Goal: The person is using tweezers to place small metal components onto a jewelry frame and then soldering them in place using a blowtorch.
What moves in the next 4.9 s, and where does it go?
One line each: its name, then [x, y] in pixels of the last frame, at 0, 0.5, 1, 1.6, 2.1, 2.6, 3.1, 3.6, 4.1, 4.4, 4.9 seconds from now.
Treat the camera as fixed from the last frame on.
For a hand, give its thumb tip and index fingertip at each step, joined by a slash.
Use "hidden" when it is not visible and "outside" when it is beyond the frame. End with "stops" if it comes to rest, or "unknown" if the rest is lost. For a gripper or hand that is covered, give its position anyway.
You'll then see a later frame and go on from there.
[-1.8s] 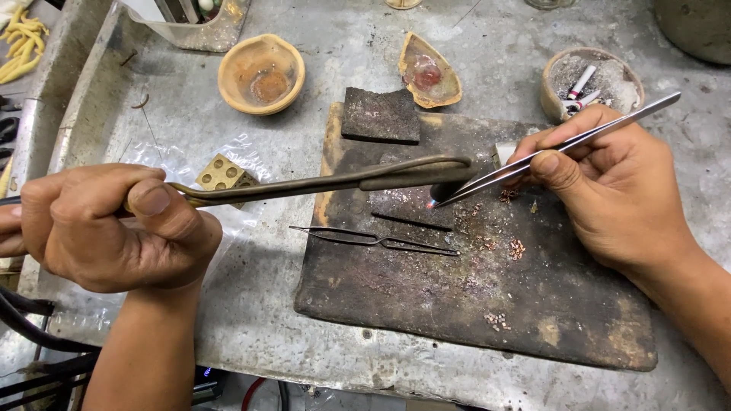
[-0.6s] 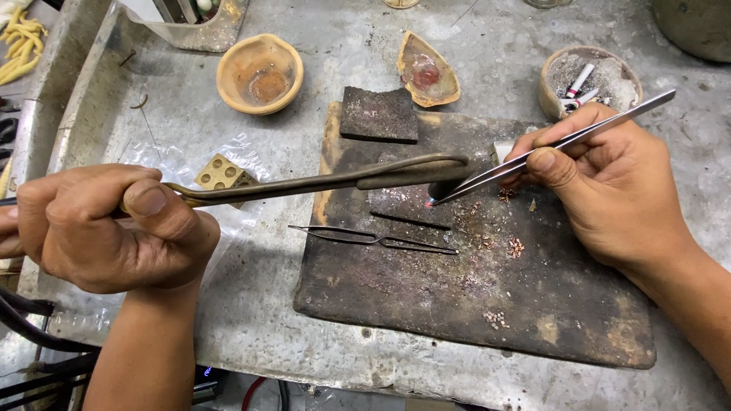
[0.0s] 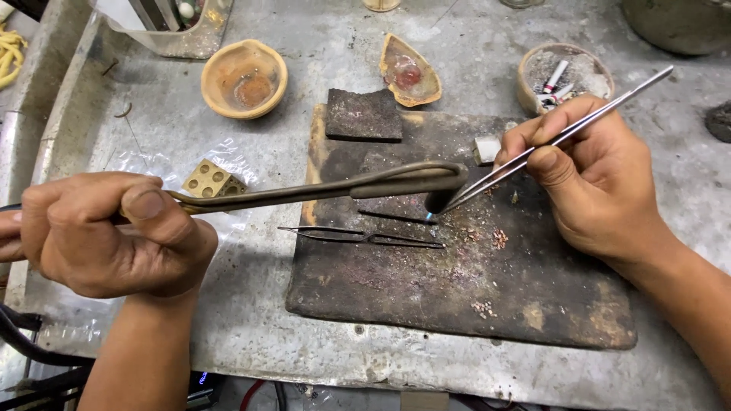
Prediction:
brass blowtorch: [270, 196] [287, 226] stops
long steel tweezers: [556, 140] [564, 151] [565, 152] [564, 154] stops
left hand: [134, 191]/[140, 204] [162, 215]/[168, 226] [164, 226]/[161, 225] [160, 222]/[155, 223] [159, 227]/[157, 225] [155, 226]/[156, 225] [154, 226]/[157, 225] [152, 225]/[156, 224] [152, 223]/[156, 222] [151, 220]/[156, 218] [161, 224]/[160, 223]
right hand: [538, 154]/[543, 137] [537, 174]/[538, 163] [538, 173]/[535, 162] [534, 178]/[538, 168] [530, 179]/[536, 170] stops

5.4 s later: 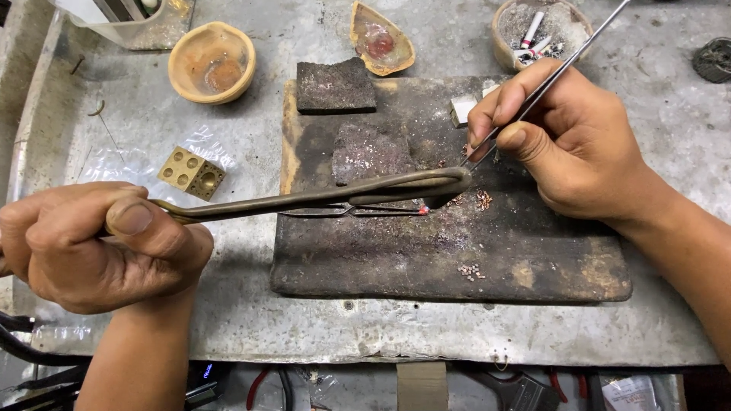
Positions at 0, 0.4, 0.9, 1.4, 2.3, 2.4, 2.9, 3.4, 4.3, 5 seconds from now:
brass blowtorch: [265, 205] [267, 211] [267, 210] [258, 182] [266, 205] stops
left hand: [116, 204]/[126, 204] [122, 210]/[126, 210] [122, 209]/[128, 212] [111, 187]/[120, 190] [120, 202]/[126, 206] [122, 201]/[126, 205] [135, 195]/[146, 203] [136, 201]/[137, 205] stops

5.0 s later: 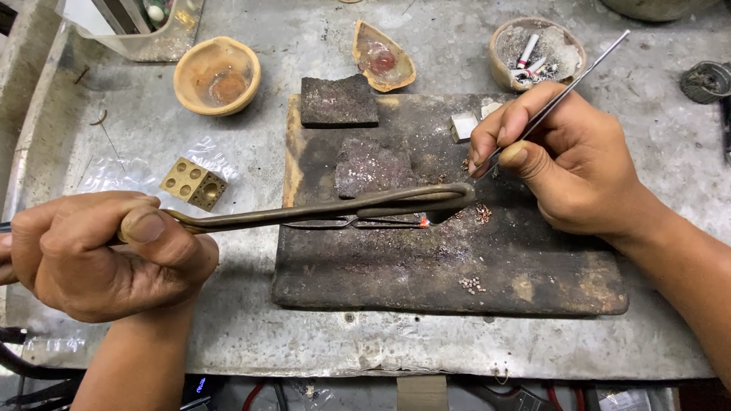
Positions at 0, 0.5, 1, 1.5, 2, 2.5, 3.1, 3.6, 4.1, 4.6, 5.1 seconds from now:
brass blowtorch: [273, 217] [271, 216] [267, 201] [268, 213] [264, 198] [252, 172] [278, 221] [284, 232] stops
long steel tweezers: [536, 120] [533, 121] [532, 124] [532, 123] [542, 116] [562, 102] [541, 128] [535, 129] stops
left hand: [135, 210]/[134, 216] [131, 215]/[134, 219] [127, 200]/[129, 210] [125, 207]/[130, 217] [122, 194]/[132, 211] [122, 161]/[146, 205] [165, 195]/[161, 214] [174, 206]/[164, 206] [168, 210]/[162, 206] [175, 211]/[177, 221] [175, 205]/[173, 235]
right hand: [505, 147]/[511, 139] [504, 148]/[510, 140] [503, 148]/[510, 139] [503, 148]/[510, 139] [523, 140]/[523, 121] [550, 112]/[547, 104] [524, 146]/[524, 145] [517, 147]/[518, 145] stops

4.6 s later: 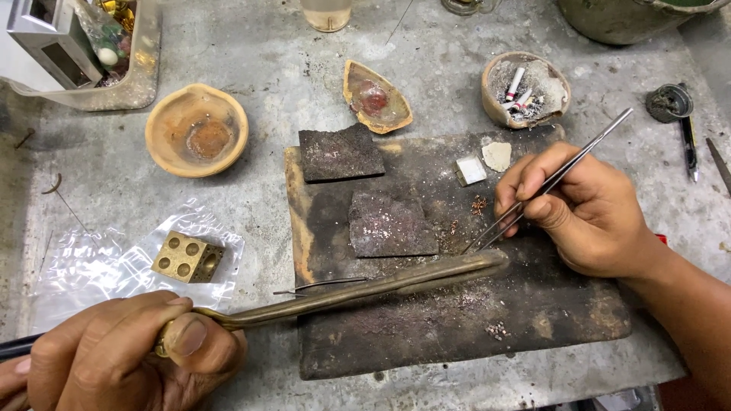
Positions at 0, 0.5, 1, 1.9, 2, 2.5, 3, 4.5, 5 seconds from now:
brass blowtorch: [304, 306] [304, 303] [305, 308] [305, 307] [305, 307] [304, 303] [285, 284] outside outside
long steel tweezers: [547, 184] [547, 185] [547, 184] [548, 184] [548, 184] [546, 184] [545, 185] [537, 169] [550, 196]
left hand: [182, 306]/[186, 316] [184, 303]/[185, 334] [186, 304]/[169, 303] [178, 303]/[184, 326] [181, 305]/[187, 333] [183, 303]/[180, 315] [161, 292]/[153, 310] outside [357, 322]/[338, 285]
right hand: [534, 204]/[527, 196] [533, 205]/[527, 199] [532, 204]/[528, 197] [532, 204]/[528, 197] [531, 204]/[527, 197] [531, 203]/[527, 196] [533, 201]/[526, 195] [527, 177]/[518, 170] [538, 211]/[529, 198]

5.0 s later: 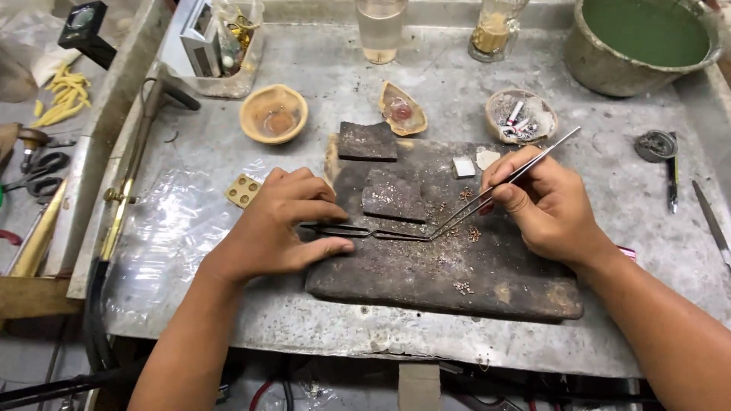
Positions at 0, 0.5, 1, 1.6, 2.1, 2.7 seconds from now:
long steel tweezers: [508, 180] [529, 170] [518, 188] [520, 184] [540, 206] [547, 264]
tiny metal jewelry piece: [429, 239] [453, 224] [444, 247] [445, 247] [435, 238] [435, 242]
left hand: [353, 252]/[345, 225] [351, 238]/[347, 231] stops
right hand: [497, 189]/[495, 183] [518, 180]/[516, 174] [505, 195]/[507, 192] [508, 192]/[508, 187] [511, 213]/[520, 207] [510, 278]/[512, 266]

